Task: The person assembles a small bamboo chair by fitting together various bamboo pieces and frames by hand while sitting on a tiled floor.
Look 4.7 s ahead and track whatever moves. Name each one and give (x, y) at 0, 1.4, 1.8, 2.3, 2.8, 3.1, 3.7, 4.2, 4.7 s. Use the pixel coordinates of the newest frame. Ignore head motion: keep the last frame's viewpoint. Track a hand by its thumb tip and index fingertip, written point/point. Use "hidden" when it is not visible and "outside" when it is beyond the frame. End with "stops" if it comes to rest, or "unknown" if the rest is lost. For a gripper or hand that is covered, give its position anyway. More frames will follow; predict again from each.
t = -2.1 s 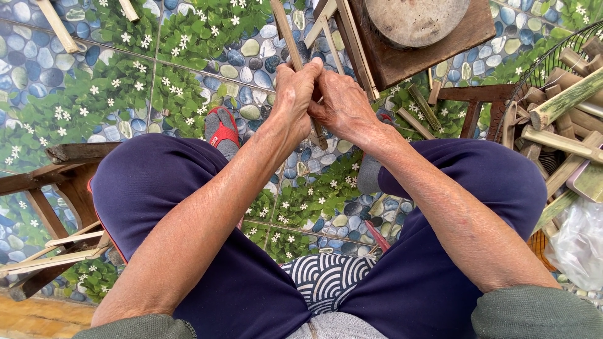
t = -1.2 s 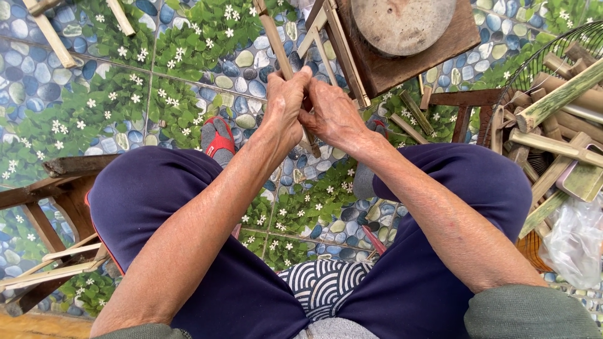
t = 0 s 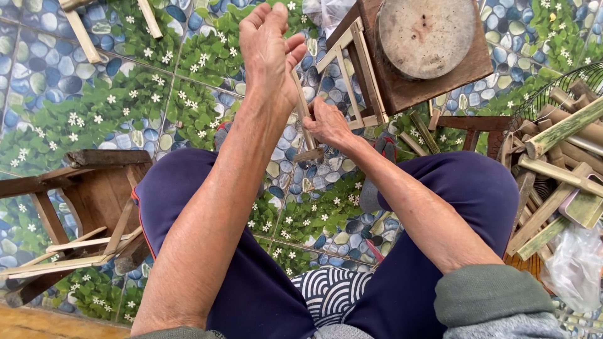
bamboo chair frame with crossbars: (301, 104) (301, 140) (301, 141) (301, 144) (301, 145) (301, 145) (301, 147) (300, 132) (334, 42)
left hand: (274, 8)/(268, 9) (286, 3)/(283, 13) (283, 3)/outside (300, 23)/(283, 0) (296, 19)/(283, 6) (302, 23)/(284, 2) (301, 26)/(284, 2) (284, 11)/(277, 7) (328, 31)/(329, 35)
right hand: (307, 118)/(312, 116) (293, 122)/(303, 120) (291, 122)/(305, 123) (292, 126)/(302, 123) (289, 126)/(303, 125) (290, 127)/(304, 126) (289, 128)/(301, 128) (300, 111)/(307, 110) (317, 85)/(325, 73)

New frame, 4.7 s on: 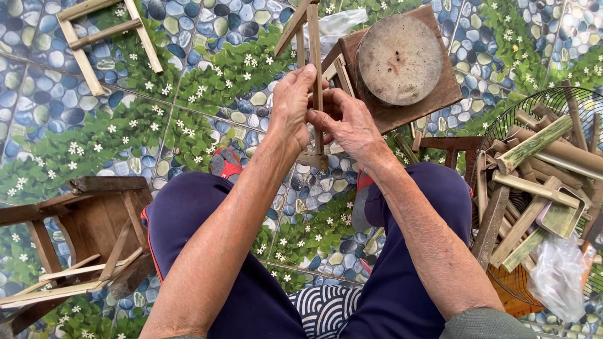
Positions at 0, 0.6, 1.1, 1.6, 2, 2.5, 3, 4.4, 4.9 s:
bamboo chair frame with crossbars: (316, 75) (308, 73) (303, 70) (301, 62) stops
left hand: (310, 66)/(312, 69) (304, 63)/(306, 69) (300, 66)/(302, 72) (303, 65)/(302, 70) (301, 65)/(300, 70) (300, 64)/(299, 69) (299, 64)/(299, 68) (299, 63)/(304, 69) (299, 63)/(304, 68)
right hand: (302, 111)/(308, 101) (297, 109)/(302, 99) (295, 104)/(299, 102) (298, 100)/(301, 99) (299, 97)/(302, 95) (301, 96)/(304, 95) (300, 96)/(303, 95) (304, 101)/(302, 99) (305, 102)/(303, 100)

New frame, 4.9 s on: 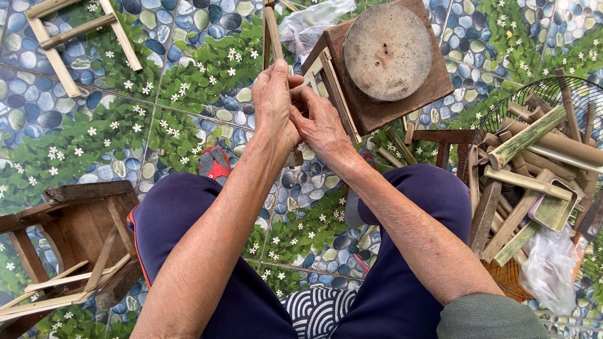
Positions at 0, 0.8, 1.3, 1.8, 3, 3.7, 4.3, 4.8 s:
bamboo chair frame with crossbars: (279, 58) (278, 59) (279, 60) (278, 60) (278, 60) (279, 60) (277, 83) (277, 82)
right hand: (284, 106)/(283, 103) (282, 103)/(282, 104) (282, 105)/(283, 104) (281, 104)/(283, 104) (283, 106)/(283, 104) (284, 105)/(283, 103) (291, 95)/(281, 83) (318, 116)/(330, 98)

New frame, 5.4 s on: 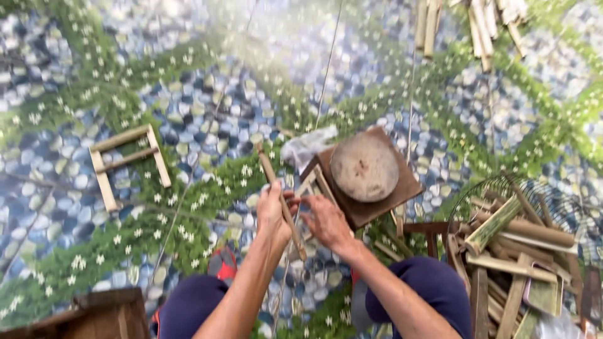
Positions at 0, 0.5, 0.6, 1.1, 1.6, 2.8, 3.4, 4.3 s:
bamboo chair frame with crossbars: (281, 200) (281, 199) (280, 200) (278, 193) (279, 192) (283, 204) (281, 213) (280, 206)
bamboo chair frame with crossbars: (316, 193) (316, 193) (316, 193) (316, 193) (309, 195) (174, 290) (146, 315) (201, 264)
left hand: (276, 182)/(280, 185) (273, 178)/(279, 182) (273, 178)/(278, 182) (270, 174)/(271, 178) (274, 175)/(275, 178) (298, 189)/(293, 188) (288, 195)/(285, 192) (288, 185)/(285, 188)
right hand: (300, 214)/(299, 200) (315, 214)/(323, 206) (314, 215)/(320, 205) (321, 212)/(327, 201) (327, 216)/(319, 207) (308, 210)/(307, 198) (289, 210)/(288, 194) (284, 207)/(286, 188)

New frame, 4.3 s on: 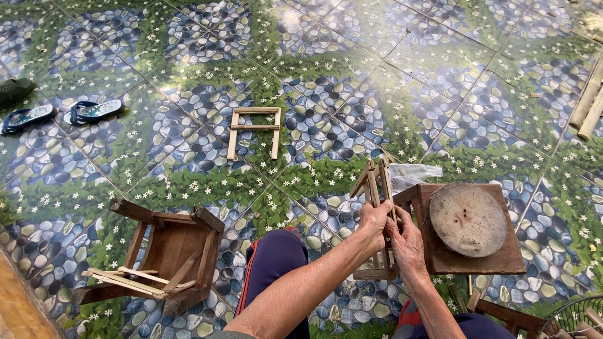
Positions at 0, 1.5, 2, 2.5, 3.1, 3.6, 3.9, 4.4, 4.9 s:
right hand: (387, 217)/(390, 204) (401, 212)/(397, 203) stops

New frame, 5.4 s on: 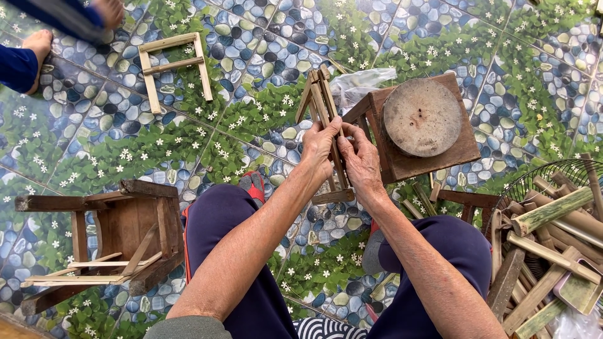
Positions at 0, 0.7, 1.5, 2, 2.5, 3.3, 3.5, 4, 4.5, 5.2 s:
bamboo chair frame with crossbars: (324, 137) (324, 136) (323, 137) (323, 138) (322, 137) (322, 137) (322, 136) (324, 137) (325, 141) (313, 125)
left hand: (342, 114)/(337, 119) (342, 113)/(338, 118) (341, 113)/(339, 118) (341, 114)/(339, 120) (341, 113)/(340, 120) (341, 114)/(338, 119) (341, 112)/(338, 118) (343, 114)/(340, 119) (341, 118)/(335, 123) (338, 124)/(329, 129)
right hand: (342, 134)/(338, 123) (341, 134)/(338, 125) (341, 134)/(339, 125) (339, 136)/(337, 125) (339, 135)/(338, 124) (336, 135)/(337, 123) (335, 135)/(337, 123) (341, 131)/(341, 121) (350, 124)/(350, 113) (74, 138)/(65, 59)

